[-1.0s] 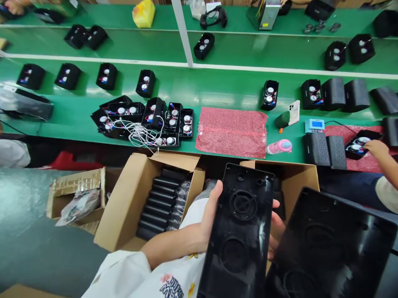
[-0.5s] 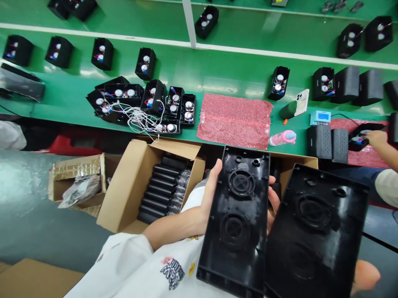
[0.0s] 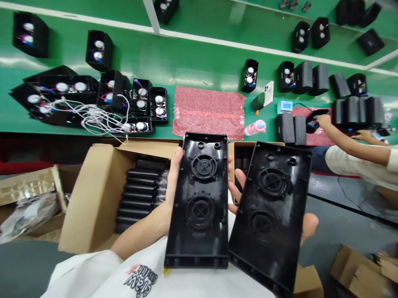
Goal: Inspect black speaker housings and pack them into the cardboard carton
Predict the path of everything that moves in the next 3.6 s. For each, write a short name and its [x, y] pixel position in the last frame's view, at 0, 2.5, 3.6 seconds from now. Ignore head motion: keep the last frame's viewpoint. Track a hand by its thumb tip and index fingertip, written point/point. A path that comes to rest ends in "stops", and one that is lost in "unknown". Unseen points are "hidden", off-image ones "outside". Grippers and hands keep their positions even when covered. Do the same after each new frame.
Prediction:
black speaker housing: [271, 212] [240, 184] hidden
left hand: [183, 146]/[226, 156] [245, 169]/[240, 165] [160, 181]/[158, 181]
right hand: [321, 207]/[251, 173] [247, 188]/[240, 177] [236, 151]/[240, 152]

